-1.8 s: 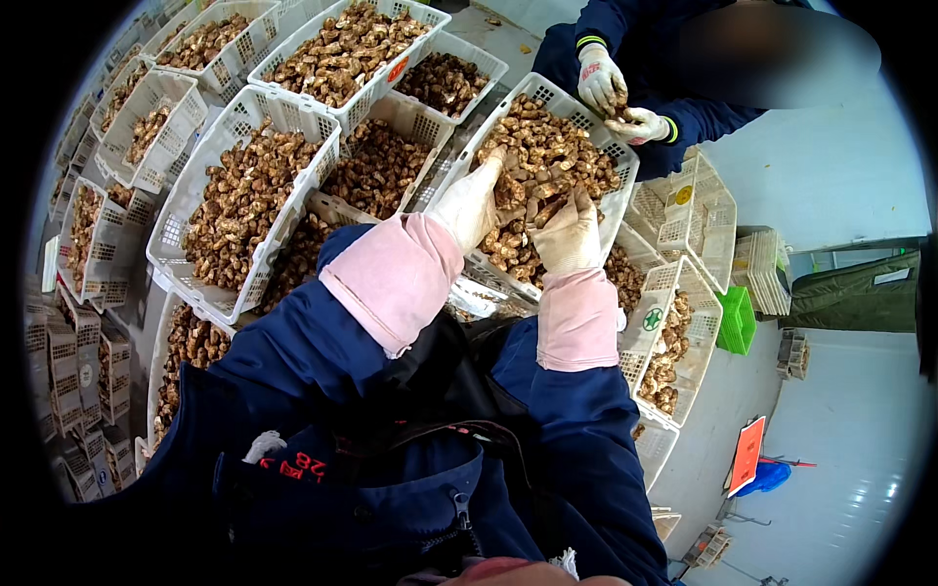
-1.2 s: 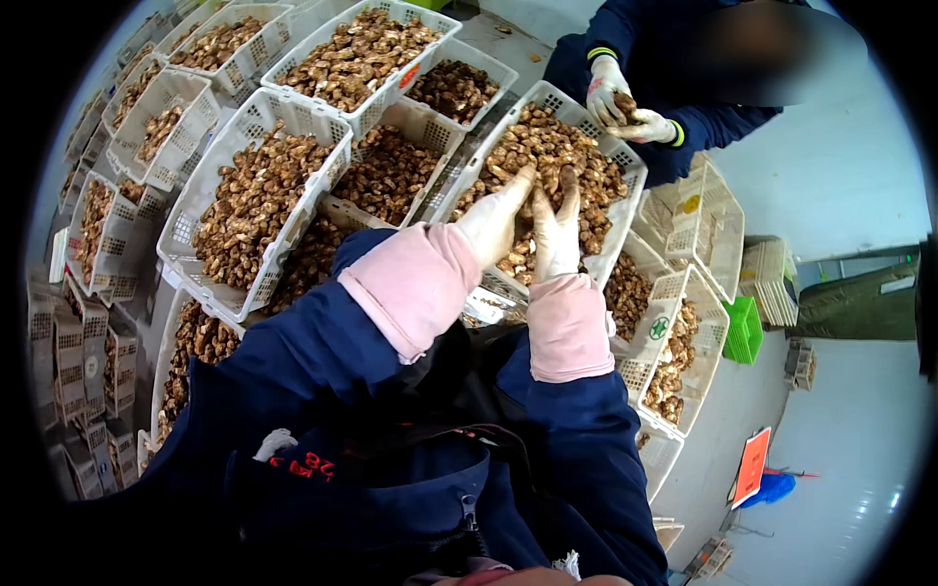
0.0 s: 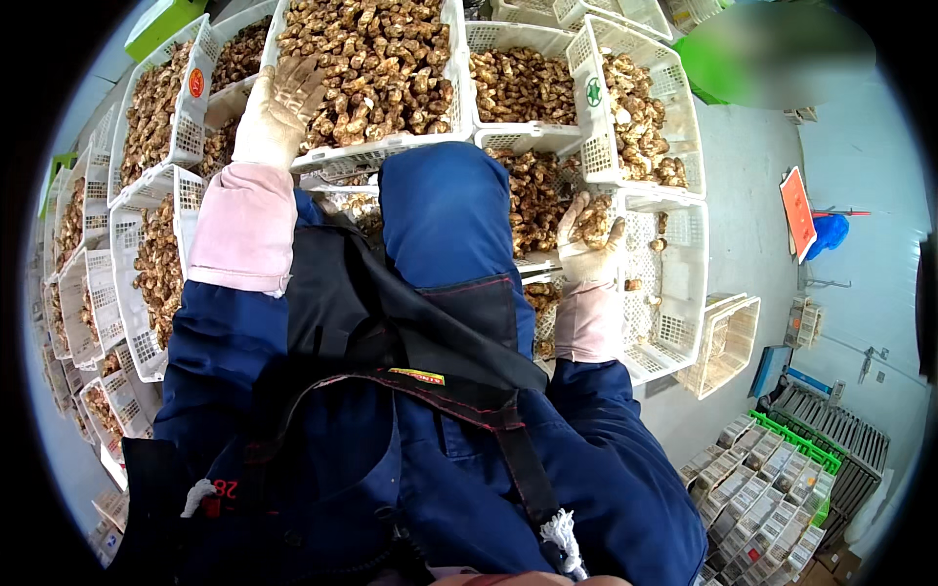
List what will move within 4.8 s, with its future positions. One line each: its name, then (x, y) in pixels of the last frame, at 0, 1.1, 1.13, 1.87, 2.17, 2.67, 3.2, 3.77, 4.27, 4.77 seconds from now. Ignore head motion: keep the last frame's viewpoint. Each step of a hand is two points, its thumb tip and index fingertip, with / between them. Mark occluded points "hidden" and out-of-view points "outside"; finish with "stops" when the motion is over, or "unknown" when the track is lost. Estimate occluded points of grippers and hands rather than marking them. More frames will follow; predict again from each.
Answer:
small brown mushroom: hidden hidden hidden (330, 72) (329, 84) (201, 211) (166, 251) hidden hidden hidden
left hand: (266, 73)/(297, 61) (296, 53)/(321, 40) (298, 52)/(324, 39) (315, 57)/(346, 50) (308, 57)/(335, 47) (179, 206)/(192, 194) (153, 257)/(167, 235) (251, 77)/(273, 64) (252, 75)/(273, 62) (267, 68)/(287, 57)
right hand: (623, 219)/(603, 198) (307, 91)/(322, 39) (308, 92)/(325, 37) (328, 92)/(339, 51) (365, 64)/(380, 22) (407, 32)/(413, 11) (412, 32)/(419, 10) (403, 125)/(379, 114) (407, 81)/(385, 78) (384, 119)/(375, 119)

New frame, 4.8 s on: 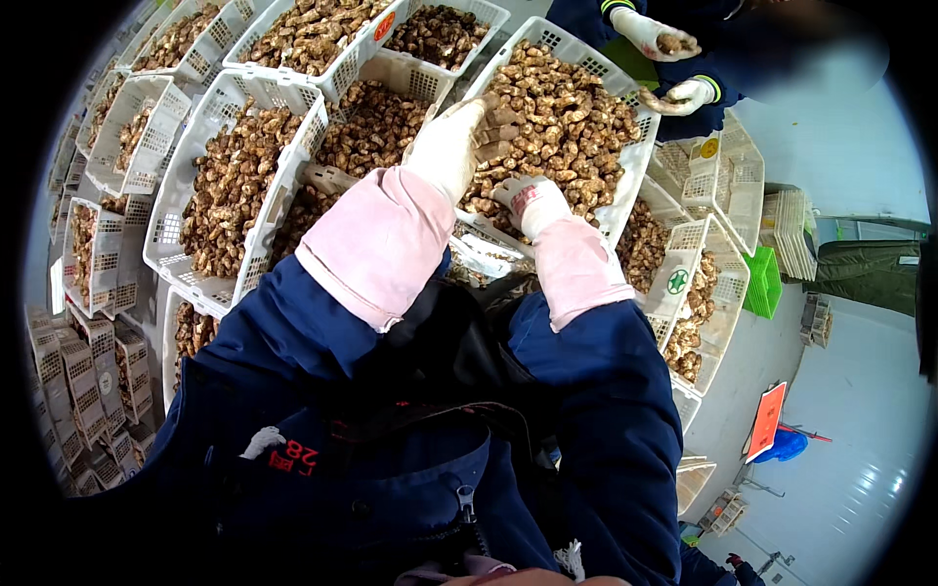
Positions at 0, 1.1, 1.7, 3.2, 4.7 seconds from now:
long pale-stemmed mushroom: hidden (572, 168) (598, 173) (635, 376) hidden
left hand: (481, 102)/(499, 103) (548, 148)/(546, 138) (573, 164)/(575, 152) (534, 134)/(545, 134) (501, 105)/(518, 98)
right hand: (515, 205)/(506, 197) (568, 185)/(588, 137) (606, 186)/(622, 150) (657, 382)/(658, 371) (503, 211)/(495, 191)

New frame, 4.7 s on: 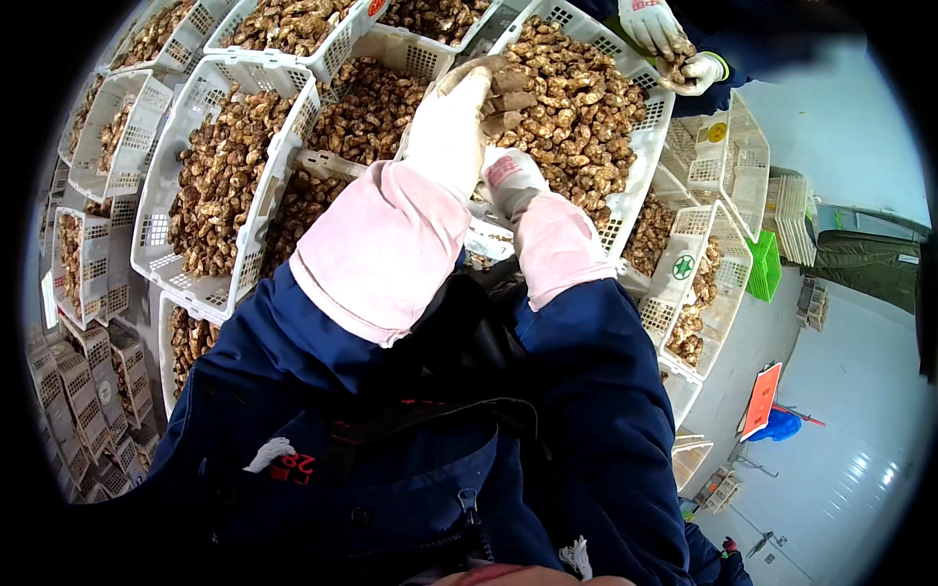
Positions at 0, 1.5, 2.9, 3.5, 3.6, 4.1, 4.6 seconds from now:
brown-capped mushroom: hidden (596, 157) (469, 96) (323, 131) (270, 137) hidden hidden
left hand: (483, 72)/(502, 64) (601, 164)/(594, 129) (482, 110)/(489, 75) (306, 131)/(310, 109) (260, 120)/(268, 108) (480, 65)/(498, 64) (532, 105)/(540, 102)
right hand: (491, 184)/(481, 163) (587, 176)/(620, 153) (621, 165)/(568, 161) (596, 166)/(569, 156) (605, 168)/(579, 156) (615, 178)/(629, 160) (595, 183)/(612, 165)

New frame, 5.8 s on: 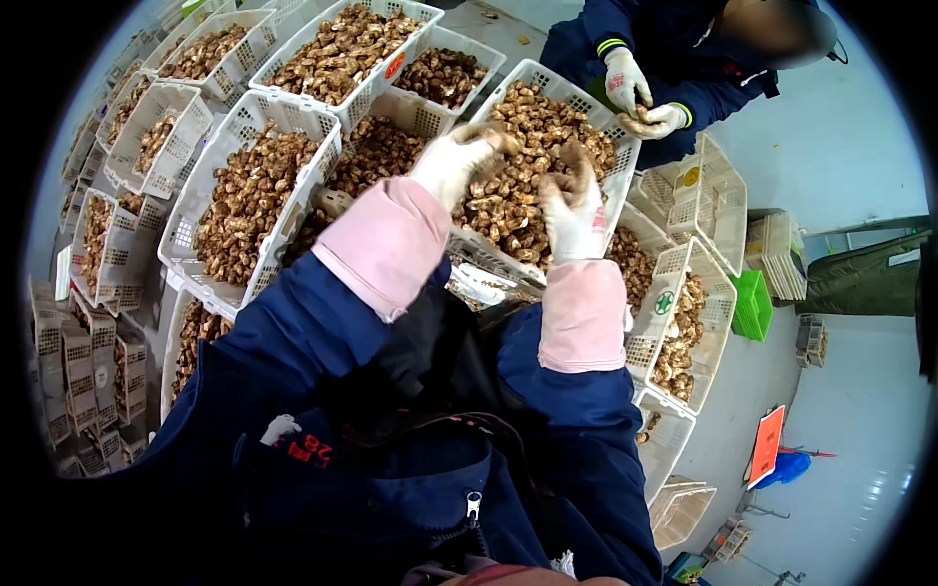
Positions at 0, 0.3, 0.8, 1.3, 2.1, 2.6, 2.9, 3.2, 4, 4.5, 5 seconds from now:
small brown mushroom: (500, 144) (368, 131) hidden hidden hidden hidden hidden hidden hidden hidden hidden
small brown mushroom: hidden hidden hidden hidden hidden hidden (495, 167) (413, 125) (367, 154) hidden hidden
left hand: (505, 143)/(509, 136) (358, 107)/(361, 108) (448, 101)/(448, 87) (534, 182)/(544, 174) (531, 160)/(535, 157) (408, 128)/(401, 106) (501, 171)/(505, 162) (399, 114)/(420, 104) (359, 127)/(372, 127) (495, 144)/(505, 144) (499, 144)/(510, 140)
right hand: (548, 185)/(575, 150) (604, 193)/(618, 175) (569, 225)/(580, 215) (560, 236)/(579, 223) (578, 184)/(582, 166) (546, 177)/(563, 159) (526, 184)/(544, 152) (572, 187)/(586, 171) (595, 203)/(608, 189) (582, 218)/(603, 196) (562, 216)/(583, 194)

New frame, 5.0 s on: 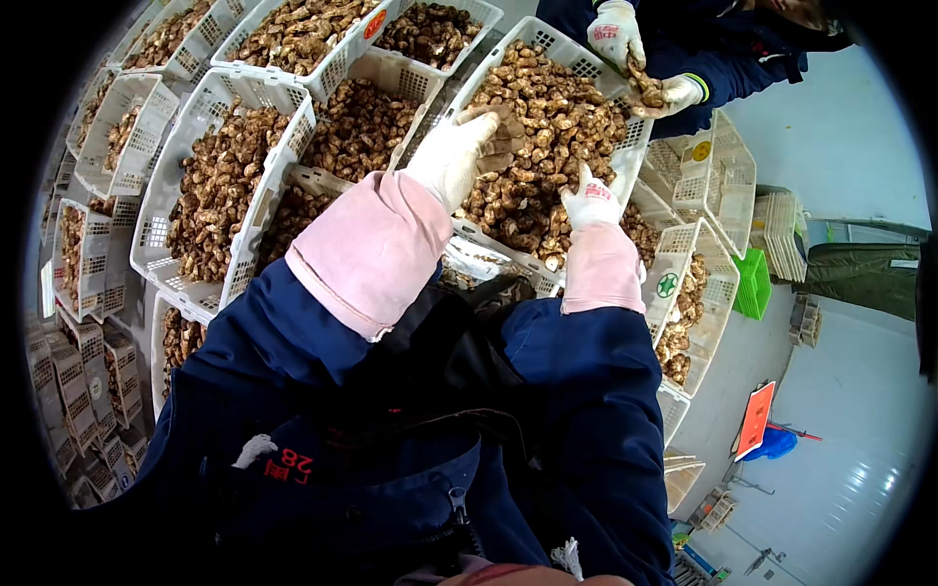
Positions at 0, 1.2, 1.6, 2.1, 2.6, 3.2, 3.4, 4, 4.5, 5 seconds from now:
handful of brown mushrooms: hidden hidden (545, 149) (523, 162) (527, 180) (346, 130) (289, 190) (322, 201) (295, 169) (304, 174)
left hand: (493, 117)/(507, 111) (555, 165)/(558, 165) (535, 144)/(537, 133) (530, 145)/(535, 138) (536, 129)/(553, 145) (305, 99)/(360, 87) (252, 167)/(304, 149) (298, 188)/(337, 161) (290, 177)/(291, 150) (292, 163)/(305, 145)
right hand: (563, 191)/(586, 166) (579, 179)/(591, 151) (572, 209)/(580, 187) (563, 180)/(580, 159) (558, 179)/(565, 152) (642, 181)/(638, 159) (625, 176)/(621, 152) (654, 224)/(652, 203) (589, 201)/(588, 187) (581, 198)/(580, 183)

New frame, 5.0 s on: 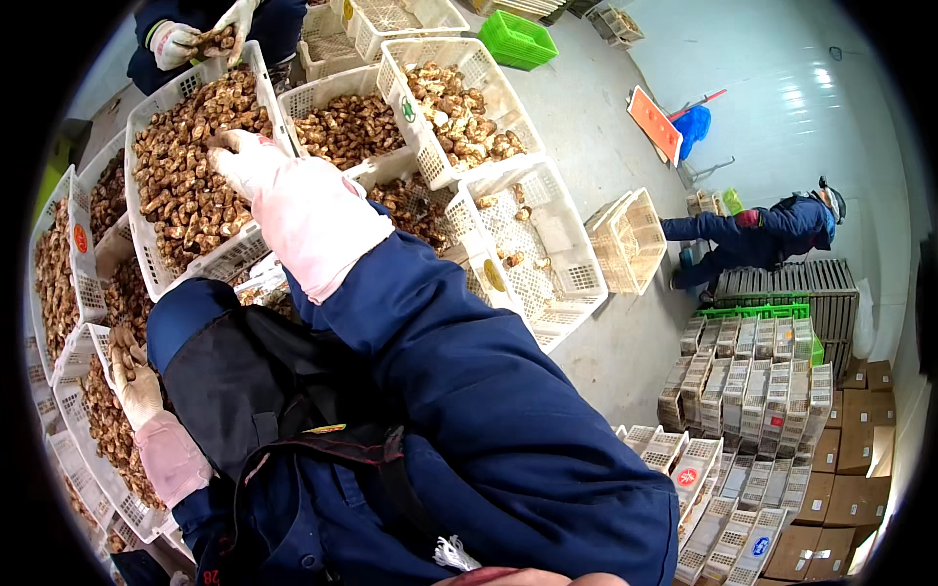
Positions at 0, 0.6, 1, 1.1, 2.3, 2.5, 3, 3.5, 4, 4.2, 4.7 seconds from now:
handful of brown mushrooms: (126, 356) (128, 356) (129, 347) (127, 347) (184, 364) (166, 352) (181, 355) (178, 401) (173, 383) (162, 376) (146, 382)
left hand: (114, 360)/(110, 341) (125, 363)/(121, 350) (132, 366)/(115, 352) (129, 362)/(109, 352) (162, 368)/(170, 347) (142, 367)/(150, 339) (156, 357)/(164, 336) (158, 415)/(161, 396) (155, 397)/(157, 375) (138, 384)/(142, 357) (128, 388)/(127, 369)
right hand: (211, 158)/(215, 148) (208, 168)/(214, 157) (205, 172)/(211, 162) (204, 173)/(210, 163) (271, 151)/(268, 142) (270, 152)/(267, 142) (276, 150)/(277, 139) (266, 157)/(270, 145) (269, 161)/(273, 146) (266, 166)/(270, 150) (239, 186)/(244, 173)

